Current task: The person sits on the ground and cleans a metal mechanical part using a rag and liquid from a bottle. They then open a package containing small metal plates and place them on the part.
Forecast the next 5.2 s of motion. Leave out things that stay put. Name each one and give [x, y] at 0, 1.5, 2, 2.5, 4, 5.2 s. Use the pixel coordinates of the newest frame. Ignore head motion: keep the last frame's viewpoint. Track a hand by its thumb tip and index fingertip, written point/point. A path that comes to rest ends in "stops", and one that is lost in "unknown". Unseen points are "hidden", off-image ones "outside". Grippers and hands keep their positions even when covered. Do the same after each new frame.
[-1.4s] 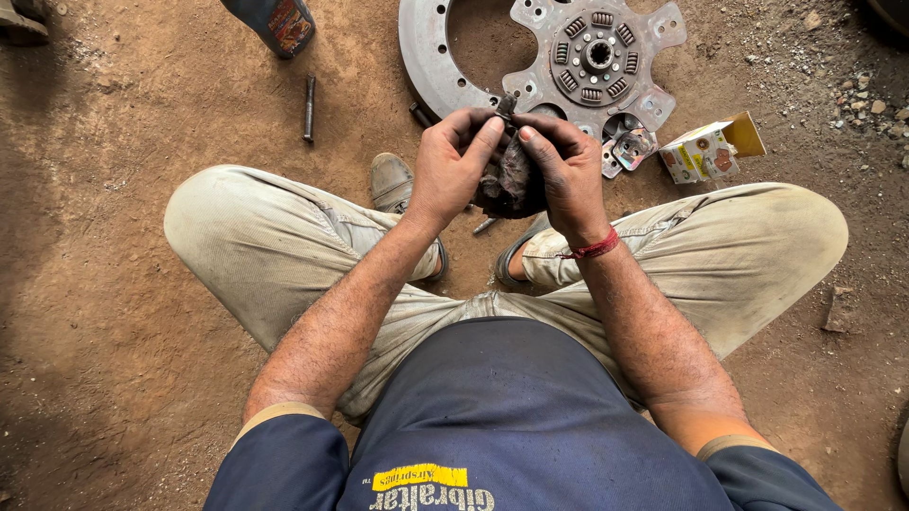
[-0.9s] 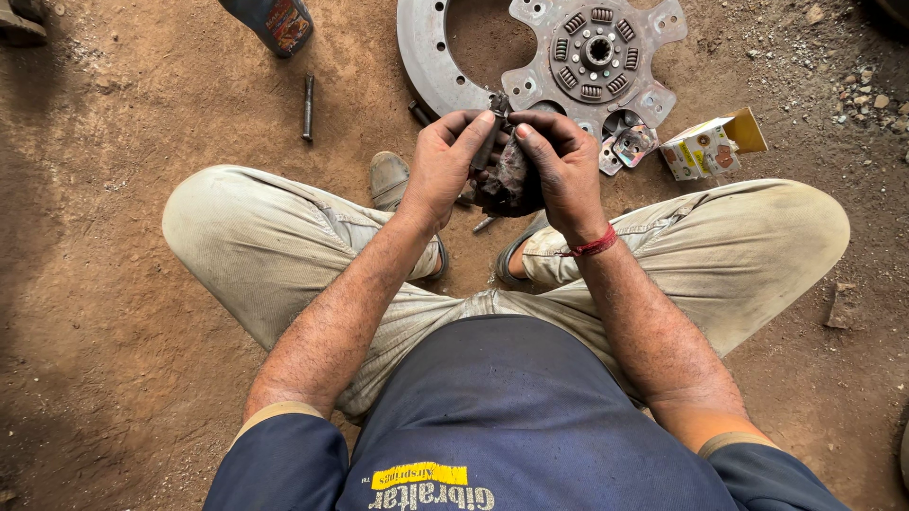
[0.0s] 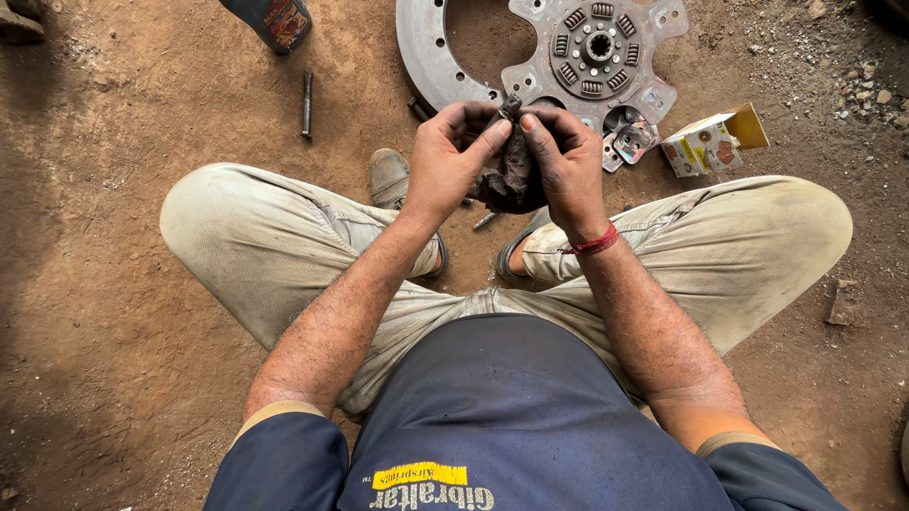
dark dirty rag: [511, 170] [515, 168] [510, 174] [510, 165] [512, 166] [534, 131]
short steel pin: [507, 116] [469, 112] [470, 106] [462, 109] [475, 110] [441, 108]
left hand: [504, 127]/[502, 117] [461, 104]/[472, 111] [472, 111]/[481, 100] [473, 119]/[464, 91] [470, 115]/[477, 89] [451, 110]/[451, 109]
right hand: [528, 122]/[519, 117] [537, 117]/[529, 108] [528, 123]/[520, 116] [528, 127]/[527, 104] [532, 131]/[532, 103] [557, 93]/[550, 89]

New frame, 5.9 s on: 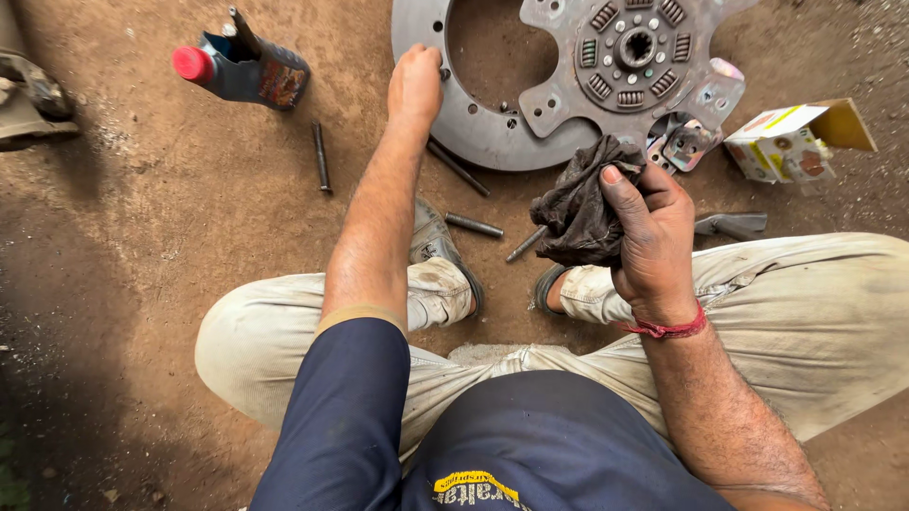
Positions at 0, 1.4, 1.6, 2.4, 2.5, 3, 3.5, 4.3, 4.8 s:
dark dirty rag: [579, 204] [561, 204] [557, 208] [585, 197] [587, 190] [586, 202] [589, 211] [582, 185] [593, 192]
right hand: [611, 176]/[604, 162] [581, 181]/[571, 174] [578, 186]/[569, 178] [610, 175]/[599, 167] [611, 171]/[599, 164] [614, 180]/[602, 169] [618, 188]/[607, 177] [604, 167]/[593, 157] [615, 174]/[601, 166]

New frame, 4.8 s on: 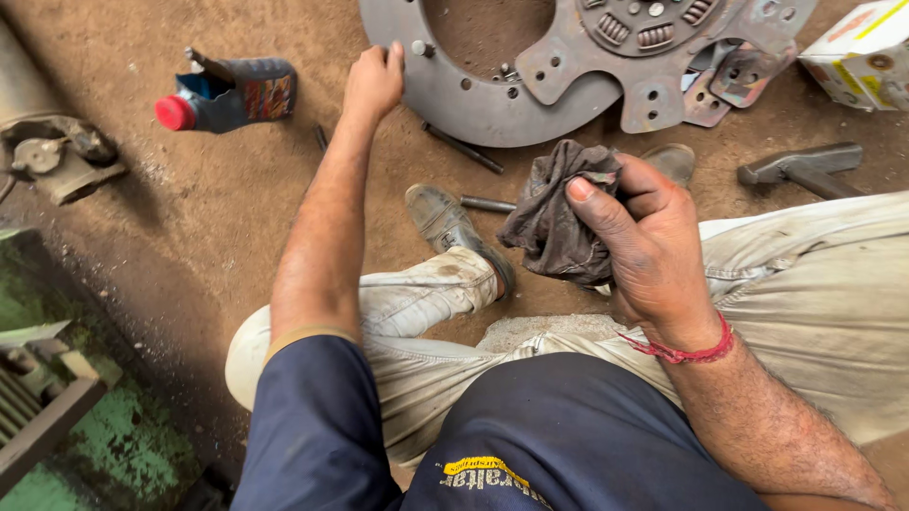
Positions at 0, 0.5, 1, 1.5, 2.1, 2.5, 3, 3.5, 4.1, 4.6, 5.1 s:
dark dirty rag: [557, 213] [553, 214] [545, 209] [552, 230] [547, 240] [553, 229] [560, 252] [467, 253] [481, 242] [487, 215] [485, 179]
short steel pin: [422, 48] [436, 53] [430, 33] [424, 12] stops
left hand: [399, 42]/[397, 62] [427, 47]/[406, 56] [428, 32]/[413, 60] [479, 130]/[457, 122] [429, 44]/[422, 36] [436, 34]/[432, 38] [435, 37]/[424, 78] [462, 158]/[449, 145] [439, 28]/[432, 48] [433, 33]/[429, 21] [438, 94]/[429, 63]
right hand: [580, 189]/[567, 174] [569, 188]/[560, 175] [562, 184]/[551, 173] [578, 204]/[566, 185] [554, 221]/[549, 206] [558, 213]/[549, 198] [570, 229]/[562, 218] [460, 235]/[462, 209] [488, 248]/[484, 216] [497, 220]/[490, 189] [502, 177]/[496, 140]

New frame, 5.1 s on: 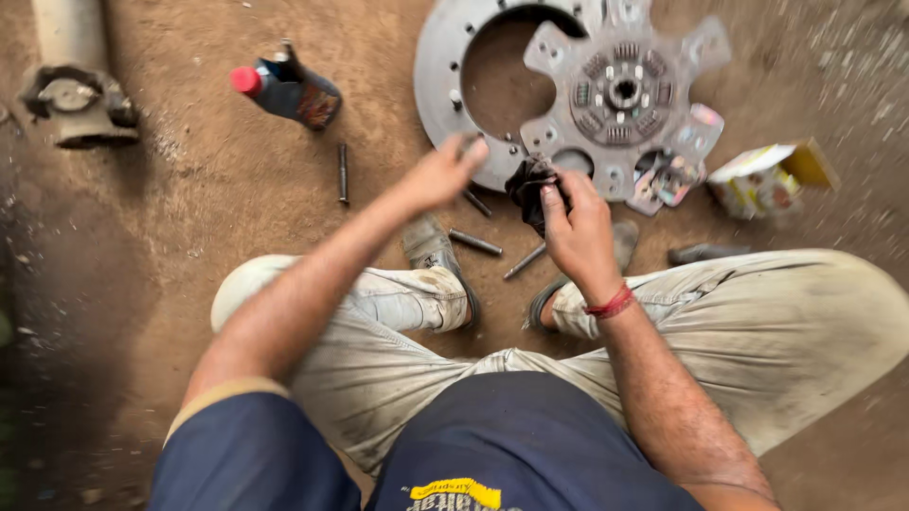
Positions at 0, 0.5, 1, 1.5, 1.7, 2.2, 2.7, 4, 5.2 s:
dark dirty rag: [530, 192] [462, 246] [403, 307] [400, 297] [405, 297] [461, 230] [507, 217] [510, 220] [541, 196]
short steel pin: [456, 99] [456, 99] [434, 96] [451, 98] [447, 102] [438, 112] stops
left hand: [486, 148]/[474, 135] [449, 232]/[451, 240] [441, 339]/[446, 316] [416, 327]/[423, 308] [425, 329]/[432, 309] [453, 259]/[456, 256] [475, 196]/[478, 196] [504, 213]/[503, 206] [517, 195]/[539, 203]
right hand: [545, 191]/[545, 167] [473, 213]/[470, 203] [417, 82]/[452, 97] [452, 90]/[454, 86] [450, 94]/[447, 90] [460, 196]/[468, 202] [552, 195]/[532, 190] [536, 212]/[519, 214] [500, 221]/[496, 211]

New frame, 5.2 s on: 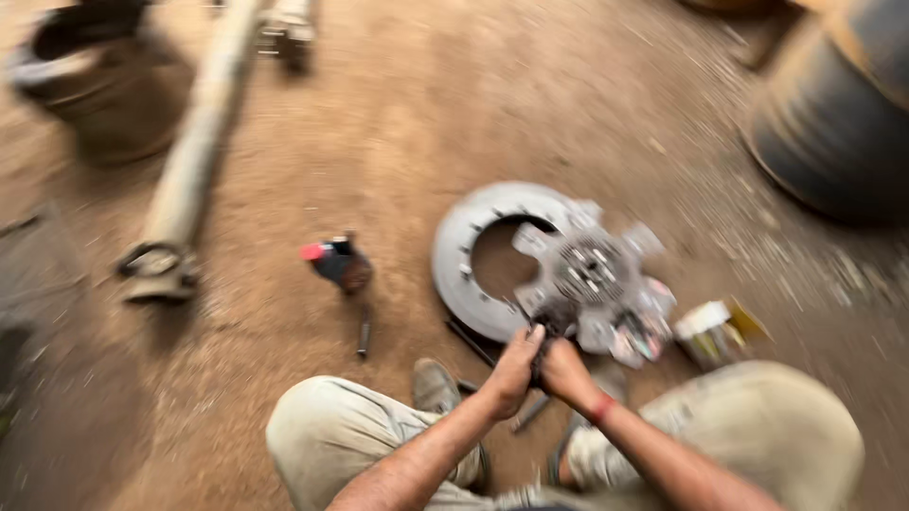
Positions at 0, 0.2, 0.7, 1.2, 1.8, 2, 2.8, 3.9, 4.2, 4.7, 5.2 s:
dark dirty rag: [550, 334] [506, 349] [513, 357] [516, 345] [536, 349] [566, 346] [514, 368] [537, 352] [552, 336] [551, 344] [549, 361]
left hand: [528, 335]/[546, 342] [484, 342]/[501, 352] [502, 358]/[511, 357] [508, 363]/[506, 352] [548, 374]/[554, 362] [522, 353]/[554, 347] [463, 315]/[480, 298] [497, 324]/[542, 337] [546, 359]/[558, 346] [526, 351]/[534, 338] [549, 357]/[555, 338]
right hand: [521, 348]/[516, 342] [502, 394]/[488, 366] [498, 424]/[490, 365] [499, 442]/[500, 373] [545, 348]/[548, 363] [575, 325]/[578, 346] [514, 368]/[517, 382] [544, 343]/[535, 345] [550, 322]/[552, 342] [553, 324]/[542, 342] [551, 329]/[542, 347]

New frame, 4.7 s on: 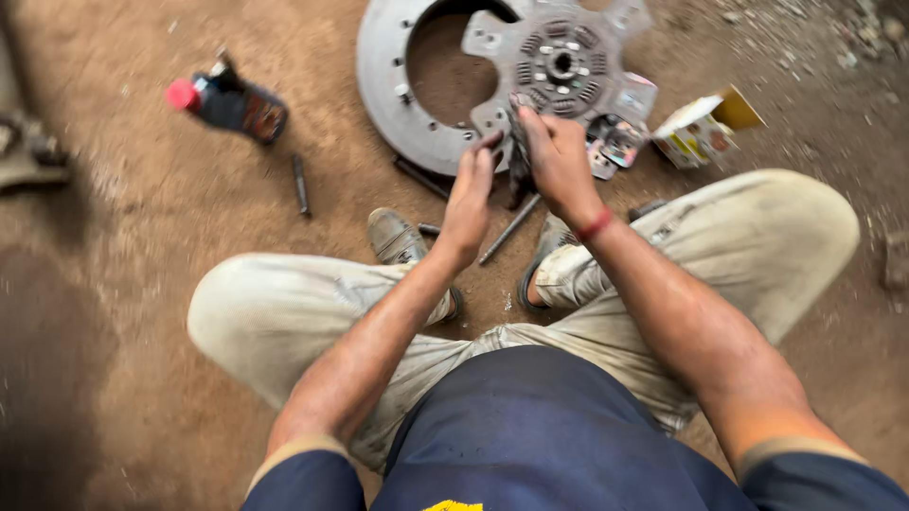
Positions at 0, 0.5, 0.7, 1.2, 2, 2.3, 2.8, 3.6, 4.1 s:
dark dirty rag: [517, 149] [517, 171] [534, 149] [512, 142] [525, 168] [497, 152] [492, 148] [466, 120] [471, 166]
left hand: [485, 163]/[499, 143] [514, 168]/[524, 140] [479, 149]/[489, 116] [488, 170]/[492, 130] [448, 155]/[448, 96] [457, 140]/[477, 115] [465, 132]/[497, 129] [436, 126]/[471, 117] [456, 150]/[479, 148]
right hand: [518, 121]/[507, 148] [516, 129]/[506, 155] [552, 106]/[536, 124] [516, 121]/[518, 147] [531, 119]/[531, 145] [506, 150]/[502, 156] [565, 129]/[554, 39] [540, 114]/[525, 49] [487, 221]/[463, 179]

